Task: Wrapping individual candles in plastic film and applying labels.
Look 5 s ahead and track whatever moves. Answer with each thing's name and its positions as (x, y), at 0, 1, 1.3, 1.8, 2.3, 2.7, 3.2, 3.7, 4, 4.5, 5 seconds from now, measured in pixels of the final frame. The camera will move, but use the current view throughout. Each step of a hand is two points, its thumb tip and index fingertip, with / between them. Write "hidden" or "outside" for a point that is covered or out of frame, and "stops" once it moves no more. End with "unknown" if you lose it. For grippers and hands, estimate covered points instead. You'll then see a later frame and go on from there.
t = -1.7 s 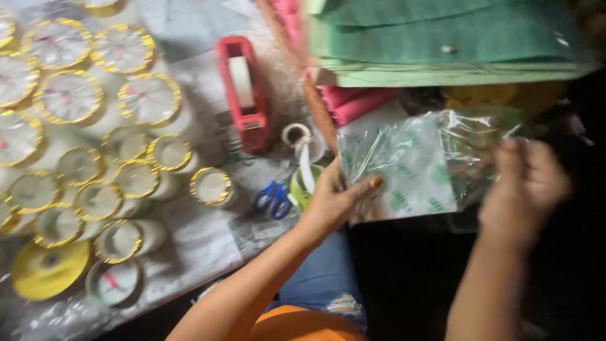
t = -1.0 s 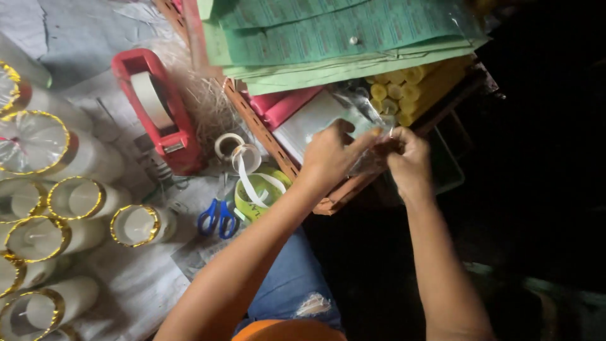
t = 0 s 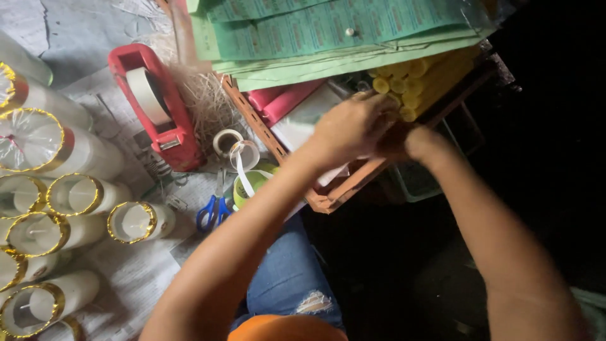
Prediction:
green-printed pack of plastic sheets: (327, 121) (354, 103) (341, 130) stops
clear plastic film sheet: hidden (364, 119) (371, 133) (298, 226) (181, 307) (163, 303) (175, 288) (166, 300) (139, 314) (147, 287) (178, 267)
small gold-rimmed glass candle: (140, 222) (140, 222) (140, 222) (140, 222) (140, 222) (140, 222) (140, 222) (140, 222) (140, 222) (118, 240) (154, 258)
left hand: (389, 126)/(389, 112) (334, 127)/(333, 105) (352, 141)/(354, 130) (267, 232)/(263, 217) (170, 319)/(167, 318) (161, 334)/(165, 325) (187, 327)/outside (171, 338)/(169, 323) outside/(132, 326) (129, 303)/(134, 284) (182, 255)/(172, 233)
right hand: (358, 146)/(348, 135) (377, 104)/(374, 102) (384, 109)/(379, 106) (353, 201)/(362, 213) (208, 310)/(208, 303) (179, 320)/(180, 316) (194, 274)/(186, 281) (199, 286)/(198, 276) (164, 251)/(139, 241) (136, 253)/(88, 221) (190, 260)/(205, 218)

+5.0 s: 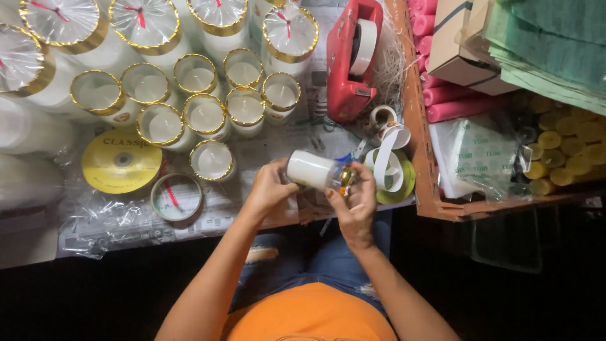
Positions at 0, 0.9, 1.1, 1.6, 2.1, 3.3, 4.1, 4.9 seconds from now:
clear plastic film sheet: (289, 194) (299, 172) (301, 160) (311, 144) (304, 141) (331, 149) (300, 186) (312, 188)
small gold-rimmed glass candle: (317, 171) (300, 155) (304, 158) (304, 158) (304, 158) (319, 154) (327, 180) (327, 180)
left hand: (298, 185)/(297, 164) (276, 172)/(271, 146) (277, 161)/(276, 142) (273, 144)/(275, 113) (274, 143)/(269, 149) (328, 133)/(324, 145) (253, 215)/(244, 204) (296, 211)/(282, 183)
right hand: (331, 191)/(359, 164) (320, 159)/(313, 145) (325, 149)/(318, 146) (359, 140)/(354, 136) (346, 143)/(354, 149) (340, 164)/(345, 144) (378, 174)/(377, 174) (365, 178)/(366, 178)

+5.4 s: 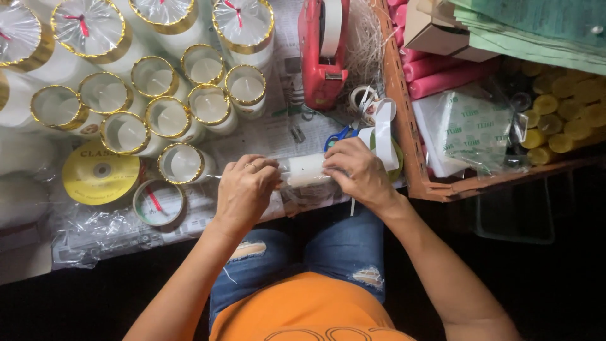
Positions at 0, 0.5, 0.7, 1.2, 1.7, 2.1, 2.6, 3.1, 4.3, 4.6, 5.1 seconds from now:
clear plastic film sheet: (296, 174) (298, 176) (298, 176) (300, 175) (281, 161) (280, 158) (281, 161) (283, 163) (284, 157) (269, 165) (280, 162)
small gold-rimmed glass candle: (305, 170) (303, 172) (304, 173) (303, 173) (284, 159) (283, 156) (284, 160) (286, 162) (286, 156) (273, 164) (283, 161)
left hand: (281, 179)/(276, 179) (275, 167)/(267, 173) (271, 171)/(279, 164) (285, 191)/(279, 165) (269, 175)/(261, 149) (269, 173)/(261, 149) (265, 173)/(266, 149) (265, 180)/(272, 157) (271, 183)/(265, 153) (275, 184)/(254, 146) (281, 187)/(269, 141)
right hand: (324, 172)/(324, 165) (326, 163)/(333, 165) (331, 157)/(334, 162) (347, 148)/(346, 155) (339, 69)/(339, 65) (333, 100)/(334, 100) (304, 157)/(307, 149) (309, 114)/(308, 113) (316, 117)/(315, 116) (270, 165)/(273, 156) (288, 155)/(288, 157)

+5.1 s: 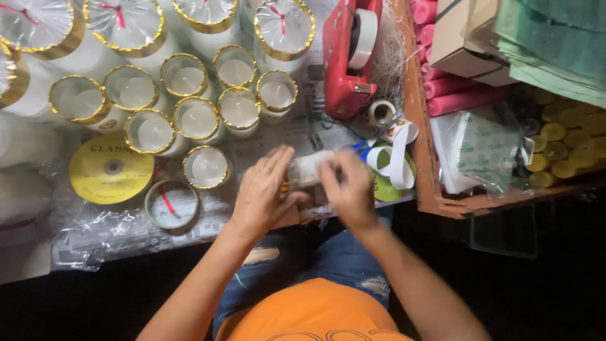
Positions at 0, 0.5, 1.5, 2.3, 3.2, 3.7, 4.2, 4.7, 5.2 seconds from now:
clear plastic film sheet: (305, 170) (326, 152) (322, 146) (315, 144) (314, 148) (315, 150) (318, 150) (316, 147) (316, 170)
small gold-rimmed glass candle: (309, 169) (325, 152) (319, 148) (314, 145) (313, 149) (315, 151) (317, 151) (316, 148) (317, 168)
left hand: (302, 193)/(295, 147) (317, 172)/(312, 134) (322, 152)/(324, 139) (316, 145)/(314, 140) (310, 148)/(309, 144) (311, 149)/(310, 146) (312, 150)/(311, 147) (308, 169)/(303, 137) (307, 187)/(323, 189)
right hand: (315, 163)/(316, 166) (316, 174)/(333, 145) (330, 146)/(323, 144) (350, 112)/(349, 112) (317, 142)/(324, 119) (369, 83)/(370, 78) (344, 117)/(345, 116) (314, 152)/(325, 148) (335, 149)/(317, 147)

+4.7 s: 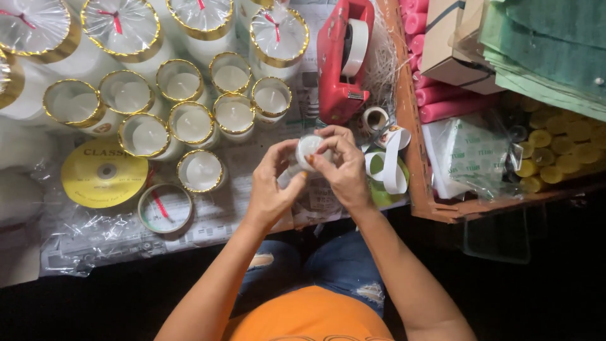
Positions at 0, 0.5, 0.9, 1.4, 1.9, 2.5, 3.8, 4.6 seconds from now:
clear plastic film sheet: (310, 153) (310, 176) (317, 191) (298, 169) (300, 159) (300, 159) (310, 161) (318, 172)
small gold-rimmed glass candle: (310, 154) (311, 174) (315, 176) (298, 176) (302, 166) (302, 166) (307, 173) (311, 177)
thin white tie strip: hidden hidden hidden hidden (404, 65) (425, 176) (336, 138) (342, 130)
left hand: (302, 175)/(297, 143) (301, 193)/(317, 194) (320, 205)/(300, 167) (303, 191)/(287, 157) (291, 200)/(267, 157) (344, 224)/(353, 214) (318, 167)/(309, 157) (318, 171)/(317, 167)
right hand: (308, 158)/(319, 154) (329, 155)/(311, 153) (308, 204)/(332, 144) (309, 144)/(295, 160) (400, 71)/(399, 63) (421, 152)/(420, 151) (296, 181)/(297, 154) (324, 160)/(321, 158)

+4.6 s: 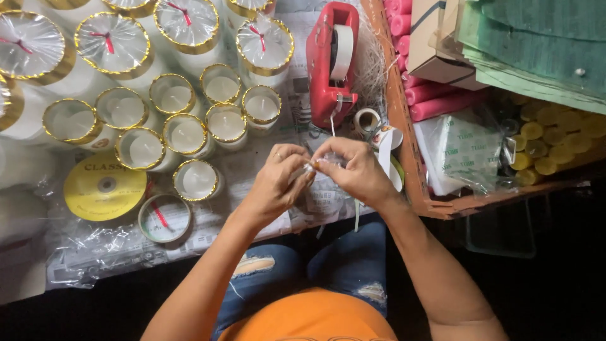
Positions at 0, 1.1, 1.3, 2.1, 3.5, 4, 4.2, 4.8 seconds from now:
clear plastic film sheet: (309, 174) (311, 187) (317, 182) (362, 177) (307, 165) (321, 175) (321, 178) (319, 168)
small gold-rimmed glass candle: (303, 180) (301, 182) (306, 183) (343, 140) (303, 175) (315, 177) (314, 182) (314, 171)
thin white tie strip: (330, 133) (313, 168) (314, 183) hidden (307, 168) (317, 179) (310, 189) (297, 171)
left hand: (310, 173)/(309, 170) (304, 167)/(306, 178) (308, 161)/(304, 172) (364, 178)/(367, 172) (291, 163)/(288, 167) (310, 148)/(301, 154) (303, 144)/(294, 150) (292, 162)/(284, 171)
right hand: (315, 162)/(312, 161) (319, 165)/(313, 169) (318, 198)/(317, 206) (335, 196)/(332, 179) (335, 169)/(325, 182) (324, 189)/(318, 197) (322, 205)/(314, 213) (298, 194)/(301, 203)

